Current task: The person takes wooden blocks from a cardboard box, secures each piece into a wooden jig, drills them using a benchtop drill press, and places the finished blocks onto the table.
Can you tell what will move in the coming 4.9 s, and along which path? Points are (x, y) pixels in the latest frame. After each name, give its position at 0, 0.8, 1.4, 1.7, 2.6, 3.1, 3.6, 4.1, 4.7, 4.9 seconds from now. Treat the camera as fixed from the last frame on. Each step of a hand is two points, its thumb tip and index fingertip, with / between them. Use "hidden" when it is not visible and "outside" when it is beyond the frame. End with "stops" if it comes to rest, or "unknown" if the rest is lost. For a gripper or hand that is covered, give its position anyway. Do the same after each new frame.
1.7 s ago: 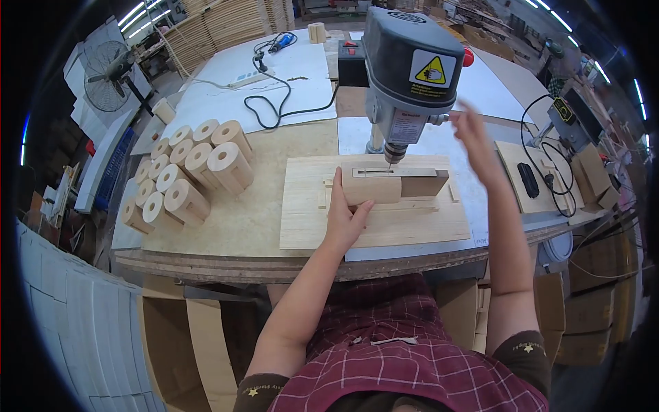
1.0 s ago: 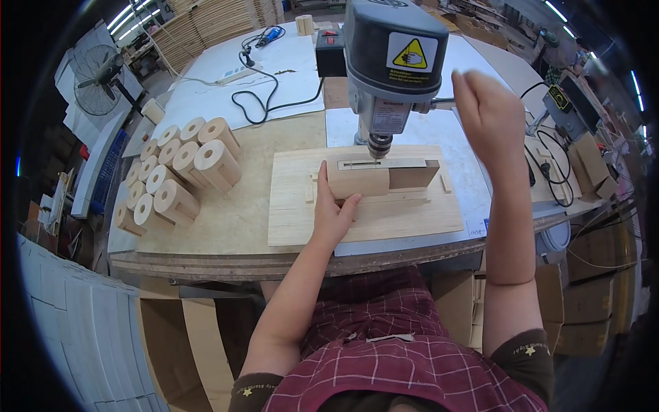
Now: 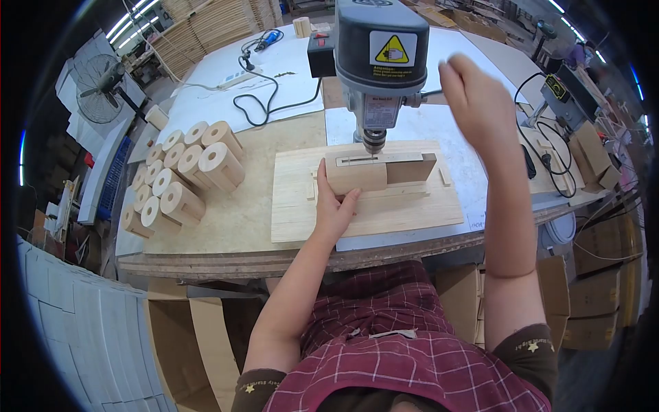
cylindrical wooden block: (356, 174) (378, 173) (378, 172) (378, 171) (366, 199) (304, 253) (355, 242) (378, 176) (357, 172) (356, 175)
wooden jig with slotted guide: (396, 172) (416, 170) (415, 170) (417, 170) (412, 200) (395, 243) (399, 238) (416, 178) (395, 172) (395, 174)
drill press feed lever with red knob: (439, 92) (433, 115) (429, 126) (433, 77) (430, 59) stops
left hand: (358, 190)/(323, 160) (381, 191)/(345, 158) (381, 189)/(344, 158) (380, 189)/(344, 158) (348, 223)/(321, 172) (284, 244)/(270, 224) (314, 227)/(321, 216) (373, 189)/(340, 157) (357, 193)/(320, 160) (359, 193)/(321, 161)
right hand: (444, 70)/(449, 80) (440, 130)/(440, 138) (427, 150)/(428, 149) (433, 35)/(443, 45) (435, 189)/(435, 178) (433, 241)/(434, 223) (418, 236)/(419, 220) (427, 176)/(430, 161) (410, 163)/(412, 144) (451, 77)/(442, 67)

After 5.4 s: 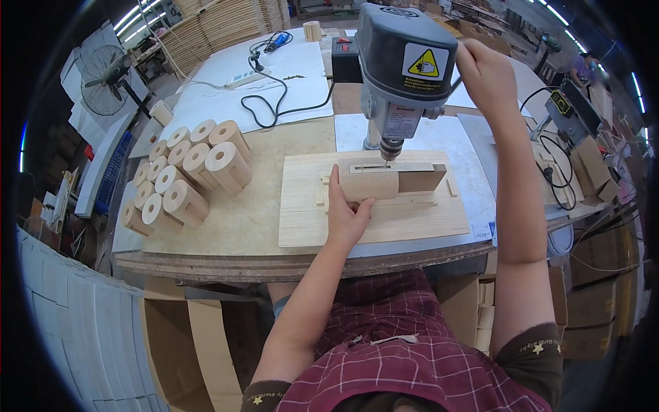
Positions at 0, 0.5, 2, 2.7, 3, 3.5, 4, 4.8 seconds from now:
cylindrical wooden block: (369, 182) (369, 182) (390, 181) (390, 182) (390, 180) (391, 182) (269, 279) (226, 282)
wooden jig with slotted guide: (408, 181) (408, 181) (426, 180) (427, 180) (427, 180) (427, 181) (391, 270) (384, 291)
drill press feed lever with red knob: (456, 82) (447, 133) (453, 129) (458, 127) (448, 83) (456, 71) stops
left hand: (370, 199)/(333, 167) (371, 201)/(334, 168) (391, 200)/(357, 166) (390, 200)/(357, 166) (388, 200)/(357, 166) (374, 203)/(353, 160) (255, 294)/(233, 248) (216, 284)/(228, 268)
right hand: (457, 47)/(459, 57) (455, 154)/(450, 151) (459, 148)/(455, 154) (466, 131)/(463, 141) (451, 34)/(455, 48) (435, 176)/(436, 162) (440, 250)/(439, 240) (423, 289)/(425, 271)

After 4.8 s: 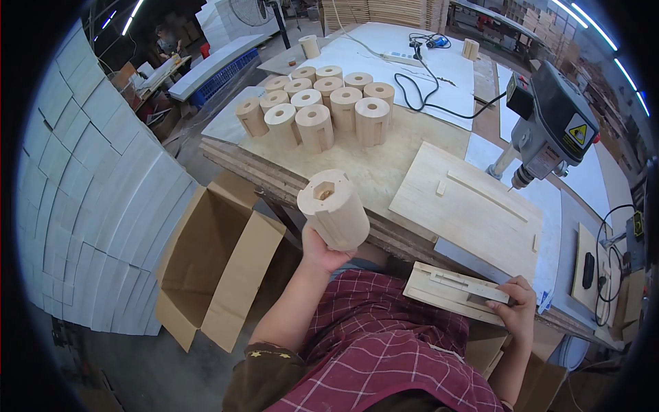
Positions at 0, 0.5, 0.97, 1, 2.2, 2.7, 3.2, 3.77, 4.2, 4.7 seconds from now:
cylindrical wooden block: (334, 209) (252, 153) (258, 136) (257, 140) hidden hidden hidden hidden hidden (262, 131)
cylindrical wooden block: hidden hidden hidden hidden hidden hidden (424, 406) (446, 411) (531, 351) (488, 300)
wooden jig with slotted guide: (458, 291) (484, 279) (496, 278) (499, 279) (529, 265) stops
left hand: (322, 206)/(344, 198) (248, 151)/(239, 131) (254, 127)/(257, 117) (254, 128)/(256, 118) (390, 203)/(390, 176) (438, 192)/(434, 162) (439, 197)/(429, 166) (445, 198)/(436, 170) (485, 276)/(494, 243) (470, 324)/(491, 265)
right hand: (488, 306)/(498, 292) (515, 304)/(526, 291) (529, 303)/(542, 292) (533, 303)/(546, 292) (557, 350)/(563, 345) (470, 381)/(467, 382) (421, 401)/(432, 401) (454, 408)/(456, 409) (534, 371)/(547, 343) (501, 322)/(501, 290)

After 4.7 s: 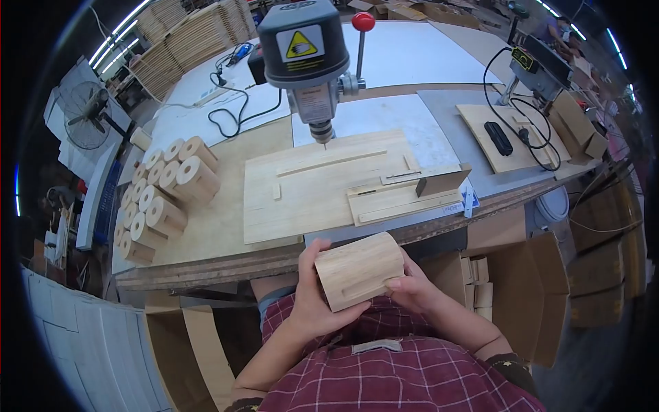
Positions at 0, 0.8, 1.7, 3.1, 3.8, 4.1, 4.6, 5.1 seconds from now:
cylindrical wooden block: (359, 270) (290, 261) (295, 271) (337, 169) (320, 165) (314, 168) stops
wooden jig with slotted guide: (408, 196) (385, 231) (379, 253) (380, 173) (366, 163) (356, 164) stops
drill press feed lever with red knob: (361, 51) (361, 51) (361, 51) (361, 51) (356, 51) (354, 50) (349, 50) (354, 85)
left hand: (362, 301)/(322, 243) (297, 291)/(252, 238) (271, 289)/(259, 243) (329, 188)/(305, 164) (322, 188)/(287, 158) (317, 190)/(282, 160) stops
right hand: (392, 281)/(379, 244) (425, 222)/(426, 210) (415, 250)/(416, 233) (394, 165)/(398, 153) (374, 160)/(377, 144) (364, 160)/(367, 137) (332, 6)/(341, 11) (365, 76)/(381, 81)

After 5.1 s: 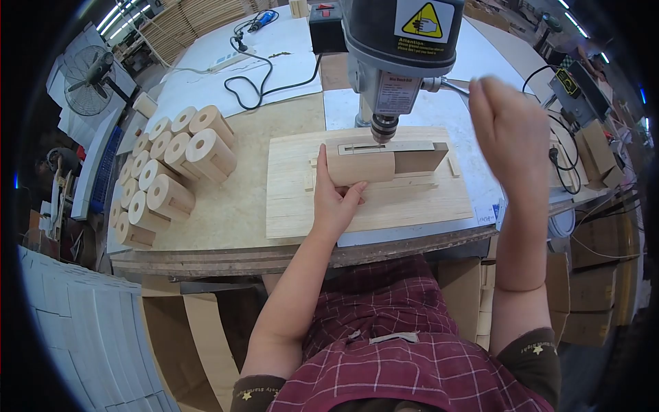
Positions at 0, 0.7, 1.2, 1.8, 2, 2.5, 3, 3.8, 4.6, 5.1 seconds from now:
cylindrical wooden block: (360, 165) (361, 165) (385, 161) (385, 162) (385, 162) (386, 160) (385, 162) (296, 271) (374, 174) (360, 162)
wooden jig with slotted guide: (405, 162) (404, 162) (427, 161) (425, 161) (423, 161) (427, 160) (428, 162) (387, 257) (418, 177) (403, 162)
drill press feed lever with red knob: (460, 90) (446, 113) (465, 58) (450, 114) (446, 114) (460, 48) (459, 35) stops
left hand: (362, 184)/(322, 147) (363, 184)/(321, 146) (387, 182)/(348, 145) (388, 182)/(347, 145) (387, 182)/(346, 146) (387, 182)/(346, 145) (369, 186)/(340, 140) (272, 266)/(257, 239) (365, 185)/(337, 148) (356, 180)/(322, 144)
right hand: (473, 84)/(483, 93) (442, 142)/(441, 138) (469, 16)/(473, 39) (452, 143)/(446, 140) (443, 148)/(438, 143) (455, 3)/(460, 14) (436, 151)/(438, 135) (430, 253)/(432, 235) (430, 173)/(434, 159) (414, 158)/(420, 144)

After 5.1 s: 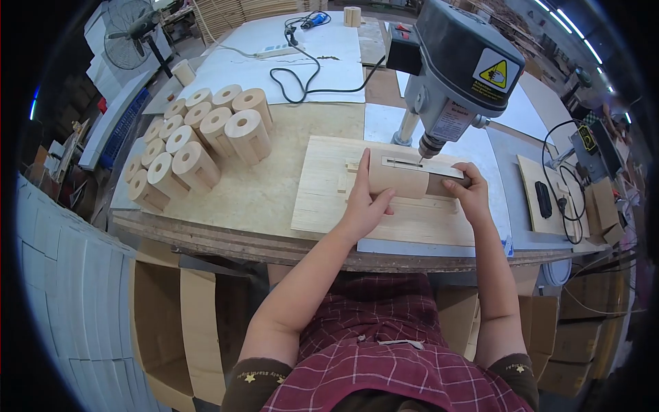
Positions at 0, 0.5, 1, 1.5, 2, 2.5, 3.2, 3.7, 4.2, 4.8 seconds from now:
cylindrical wooden block: (398, 176) (398, 178) (399, 178) (398, 177) (400, 177) (420, 180) (420, 180) (419, 180) (420, 181) (309, 238)
wooden jig with slotted guide: (435, 184) (437, 185) (437, 184) (437, 185) (439, 185) (456, 187) (453, 186) (456, 187) (456, 188) (417, 246)
drill press feed lever with red knob: (514, 87) (514, 86) (509, 120) (489, 149) (508, 131) (508, 129) (484, 150) (505, 109) (510, 84) (510, 84)
left hand: (392, 191)/(366, 151) (391, 192)/(366, 154) (392, 192)/(366, 154) (392, 192)/(365, 154) (396, 193)/(369, 154) (414, 196)/(387, 156) (415, 197)/(388, 157) (414, 196)/(388, 157) (407, 199)/(386, 153) (297, 236)/(280, 197)
right hand: (444, 183)/(451, 171) (526, 82)/(513, 71) (521, 98)/(520, 108) (482, 172)/(479, 165) (518, 126)/(513, 134) (520, 121)/(517, 139) (474, 176)/(474, 172) (528, 75)/(523, 89) (507, 104)/(497, 99) (469, 242)/(470, 230)

